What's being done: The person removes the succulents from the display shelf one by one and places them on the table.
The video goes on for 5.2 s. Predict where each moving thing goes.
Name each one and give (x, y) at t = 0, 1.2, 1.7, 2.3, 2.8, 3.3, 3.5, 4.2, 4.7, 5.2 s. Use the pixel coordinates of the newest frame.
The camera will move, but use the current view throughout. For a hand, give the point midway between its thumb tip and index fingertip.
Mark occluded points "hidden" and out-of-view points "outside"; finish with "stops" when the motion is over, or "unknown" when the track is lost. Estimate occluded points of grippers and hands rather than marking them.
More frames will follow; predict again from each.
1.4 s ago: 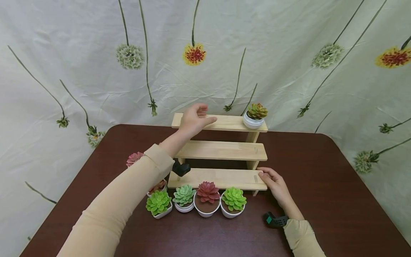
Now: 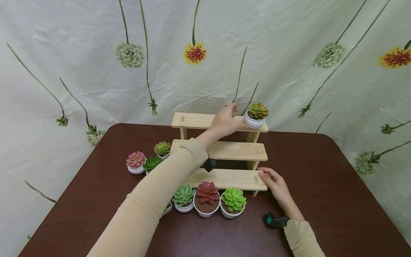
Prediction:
orange-green succulent in white pot: (256, 116) (257, 115) (244, 114) (232, 118) (218, 124) (198, 133) (191, 137) (164, 150) (151, 152) (144, 157)
left hand: (236, 114) (249, 118) (237, 116) (226, 121) (211, 127) (193, 135) (186, 138) (159, 151) (146, 153) (138, 157)

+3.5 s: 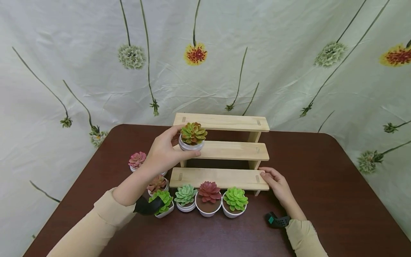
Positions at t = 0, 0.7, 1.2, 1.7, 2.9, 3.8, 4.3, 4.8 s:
orange-green succulent in white pot: (192, 137) (166, 150) (153, 152) (146, 157) (129, 162) (134, 173) (136, 177) (135, 178)
left hand: (187, 138) (161, 151) (148, 153) (140, 157) (125, 162) (131, 173) (131, 177) (131, 179)

